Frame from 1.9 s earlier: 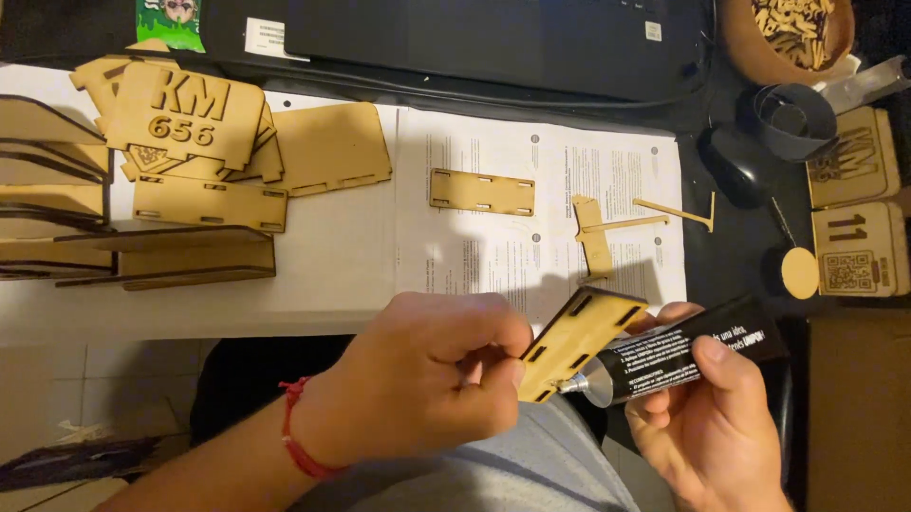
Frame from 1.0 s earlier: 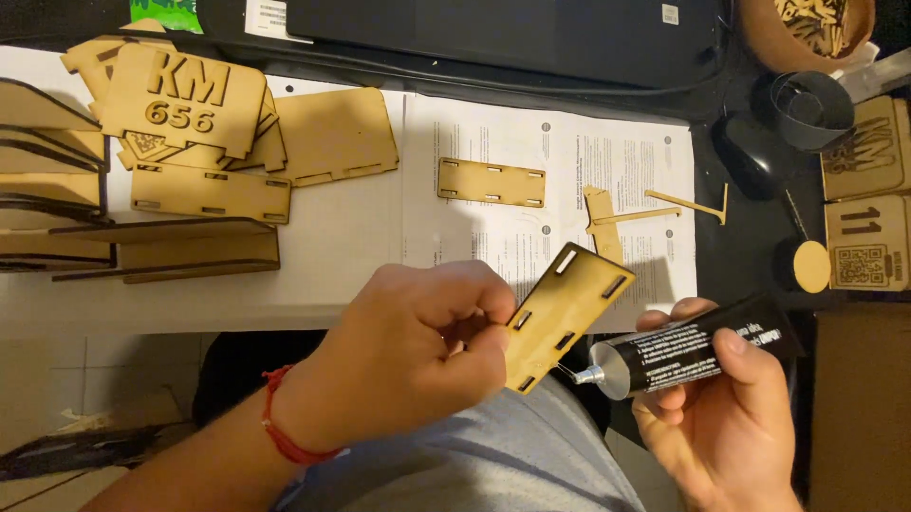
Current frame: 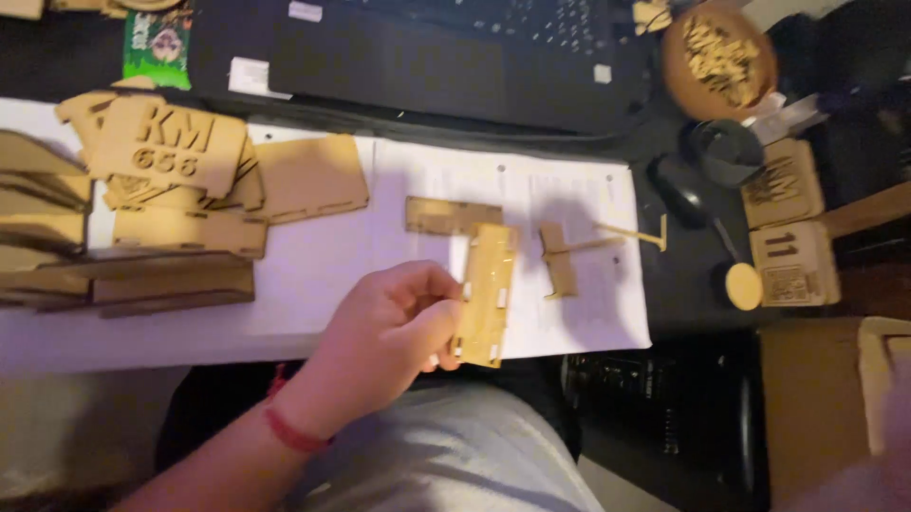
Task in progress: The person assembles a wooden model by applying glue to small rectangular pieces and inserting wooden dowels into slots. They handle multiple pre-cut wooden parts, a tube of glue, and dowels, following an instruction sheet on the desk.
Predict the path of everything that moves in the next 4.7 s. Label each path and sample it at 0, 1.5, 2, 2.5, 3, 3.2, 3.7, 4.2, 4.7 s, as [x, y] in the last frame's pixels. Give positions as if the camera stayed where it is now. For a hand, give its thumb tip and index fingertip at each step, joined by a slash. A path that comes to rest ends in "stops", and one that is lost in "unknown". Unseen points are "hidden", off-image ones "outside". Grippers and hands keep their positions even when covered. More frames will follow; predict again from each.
slotted rectangular wooden plate: [485, 294] [463, 266] [496, 309] [514, 304] [521, 265] [525, 238] [491, 234] [512, 219] [549, 221]
thin wooden stick: [587, 245] [587, 245] [587, 245] [587, 245] [587, 245] [587, 245] [583, 247] [597, 231] [550, 272]
left hand: [452, 312]/[459, 322] [422, 305]/[407, 275] [429, 352]/[433, 295] [441, 343]/[449, 294] [455, 294]/[461, 253] [460, 268]/[465, 217] [432, 237]/[438, 202] [458, 228]/[453, 219] [505, 246]/[484, 236]
right hand: outside [688, 304]/[726, 272] [550, 345]/[542, 268] [572, 323]/[561, 279] [581, 284]/[564, 247] [586, 259]/[575, 219] [601, 242]/[595, 238] [610, 238]/[606, 235] [569, 289]/[568, 287]

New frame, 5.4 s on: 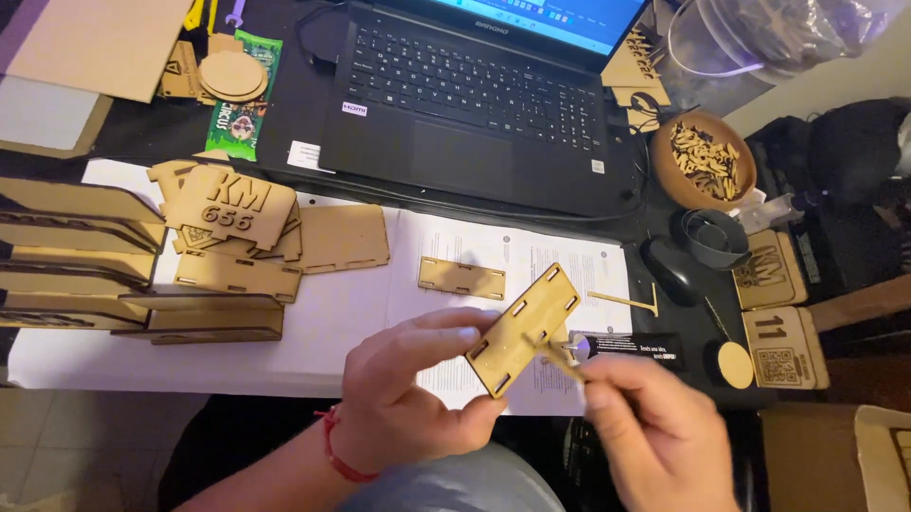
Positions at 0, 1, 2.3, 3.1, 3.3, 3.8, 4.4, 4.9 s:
slotted rectangular wooden plate: [522, 330] [519, 393] [504, 389] [487, 403] [498, 386] [502, 370] [507, 361] [505, 357]
thin wooden stick: [561, 363] [574, 370] [571, 368] [610, 371] [582, 363] [546, 380] [541, 384] [536, 355]
left hand: [500, 390]/[474, 342] [485, 472]/[460, 401] [466, 473]/[440, 391] [414, 461]/[415, 371] [455, 468]/[430, 381] [469, 459]/[441, 380] [485, 443]/[451, 376] [483, 433]/[449, 368]
right hand: [592, 390]/[580, 375] [595, 397]/[589, 384] [591, 409]/[587, 392] [649, 388]/[635, 370] [610, 404]/[606, 387] [566, 418]/[564, 400] [562, 424]/[561, 410] [564, 400]/[563, 378]

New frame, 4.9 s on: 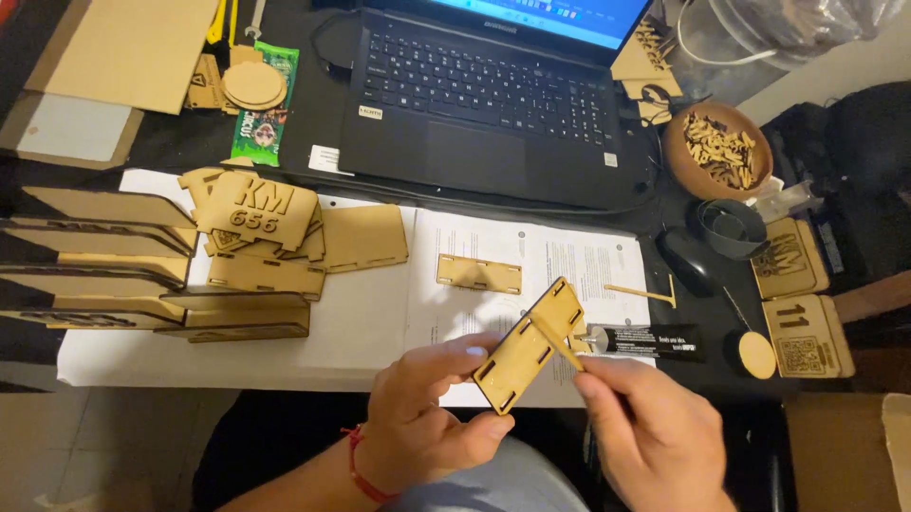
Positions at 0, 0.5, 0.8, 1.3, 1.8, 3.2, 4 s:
slotted rectangular wooden plate: [528, 346] [535, 382] [554, 434] [543, 454] [546, 460] [533, 364] [535, 360]
thin wooden stick: [558, 344] [611, 382] [581, 390] [553, 397] [539, 409] [553, 390] [531, 417]
left hand: [509, 420]/[475, 357] [484, 441]/[473, 371] [487, 465]/[498, 391] [474, 483]/[497, 420] [473, 484]/[502, 409] [502, 452]/[468, 382] [513, 440]/[472, 373]
right hand: [586, 388]/[585, 367] [656, 397]/[644, 374] [620, 368]/[601, 365] [598, 369]/[572, 368] [583, 384]/[567, 375] [591, 414]/[583, 394] [561, 439]/[555, 416]

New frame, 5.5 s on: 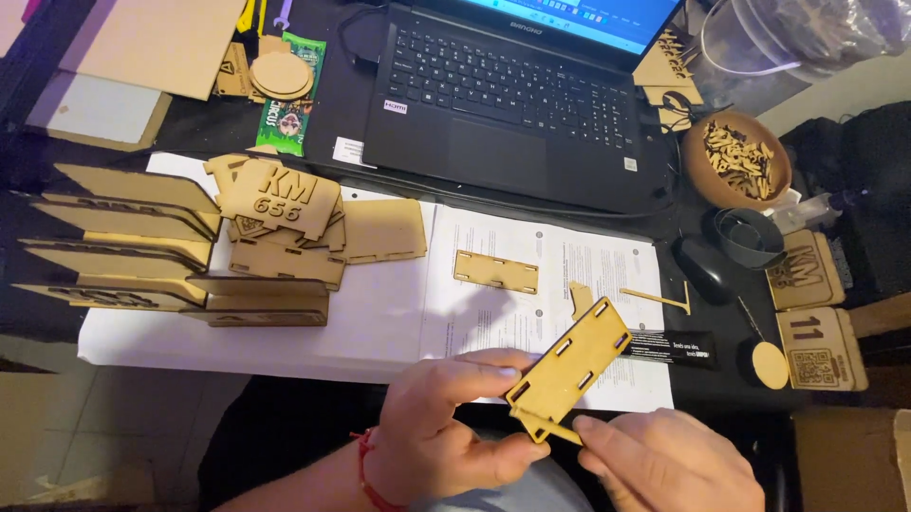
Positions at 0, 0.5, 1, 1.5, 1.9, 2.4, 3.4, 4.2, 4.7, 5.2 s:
slotted rectangular wooden plate: [568, 368] [581, 430] [592, 455] [583, 441] [592, 422] [591, 417] [581, 398] [567, 396] [553, 354] [569, 346]
thin wooden stick: [549, 427] [637, 445] [572, 415] [592, 419] [573, 443] [571, 444] [605, 441] [609, 404] [693, 357] [587, 377]
left hand: [545, 443]/[506, 383] [507, 435]/[525, 371] [522, 484]/[548, 405] [529, 479]/[535, 404] [550, 481]/[536, 405] [489, 439]/[534, 396] [542, 473]/[519, 395] [546, 468]/[509, 411] [493, 411]/[485, 352] [524, 410]/[499, 352]
right hand: [581, 449]/[577, 423] [701, 445]/[672, 410] [617, 407]/[598, 383] [643, 438]/[627, 399] [602, 466]/[605, 432] [603, 469]/[602, 438] [633, 453]/[634, 431] [635, 429]/[629, 408] [682, 390]/[670, 376] [590, 399]/[567, 393]

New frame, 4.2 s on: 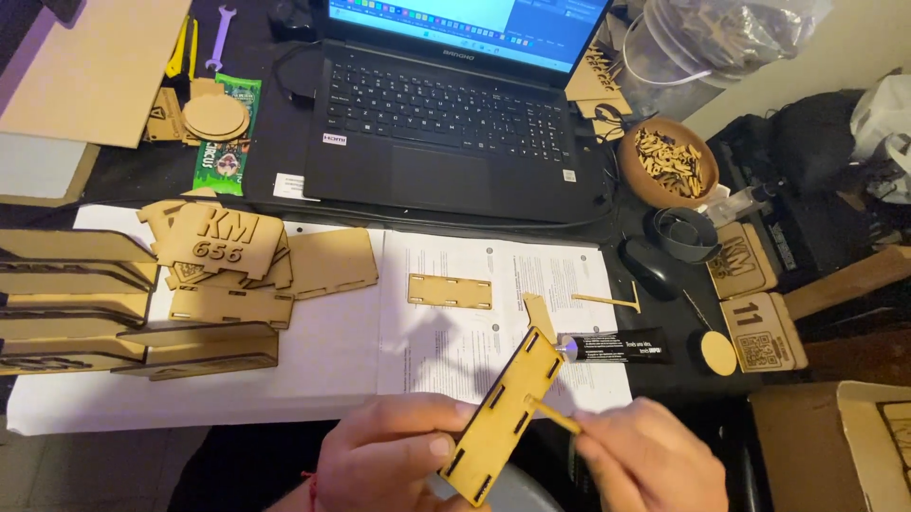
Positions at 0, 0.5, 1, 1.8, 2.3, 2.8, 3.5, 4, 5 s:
slotted rectangular wooden plate: [503, 415] [498, 372] [508, 363] [484, 349] [455, 378] [463, 348] [458, 345] [458, 345] hidden
slotted rectangular wooden plate: [450, 292] [450, 292] [450, 292] [450, 292] [450, 292] [450, 292] [450, 292] [461, 288] [452, 348]
thin wooden stick: [555, 415] [627, 361] [530, 392] [490, 427] [635, 263] [562, 312] hidden hidden [579, 318]
left hand: [485, 491]/[442, 439] [443, 437]/[428, 379] [469, 433]/[438, 377] [482, 427]/[441, 388] [430, 424]/[422, 378] [421, 377]/[425, 335] [400, 337]/[402, 337] [416, 377]/[376, 392] [420, 369]/[418, 327]
right hand: [580, 437]/[574, 416] [619, 394]/[609, 381] [533, 413]/[513, 409] [515, 427]/[496, 434] [647, 282]/[640, 290] [584, 317]/[582, 322] [501, 306]/[483, 267] [471, 298]/[500, 288] [464, 373]/[449, 330]

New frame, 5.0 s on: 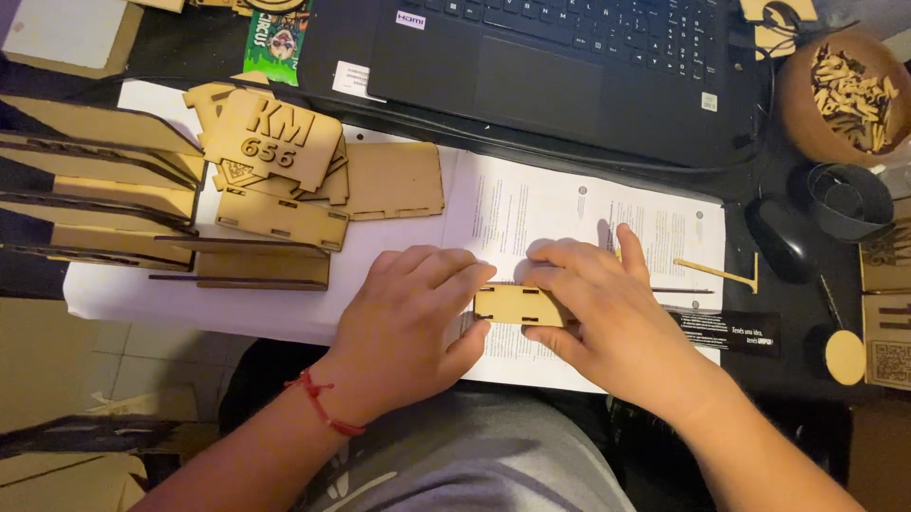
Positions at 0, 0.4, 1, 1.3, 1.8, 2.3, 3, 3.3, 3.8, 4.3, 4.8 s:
slotted rectangular wooden plate: hidden hidden hidden [534, 317] [594, 320] [620, 357] outside outside outside outside outside
slotted rectangular wooden plate: [521, 304] [524, 300] [528, 307] [534, 312] [594, 323] [620, 361] outside outside outside outside outside
left hand: [483, 326]/[487, 277] [491, 321]/[489, 281] [495, 324]/[488, 296] [487, 323]/[496, 314] [538, 325]/[541, 318] [559, 369]/[560, 352] outside/[659, 480] outside outside outside outside
right hand: [531, 335]/[521, 283] [552, 343]/[542, 270] [559, 334]/[553, 288] [565, 333]/[568, 298] [657, 340]/[642, 350] [689, 375]/[669, 396] outside/[765, 505] outside outside outside [686, 487]/[700, 472]

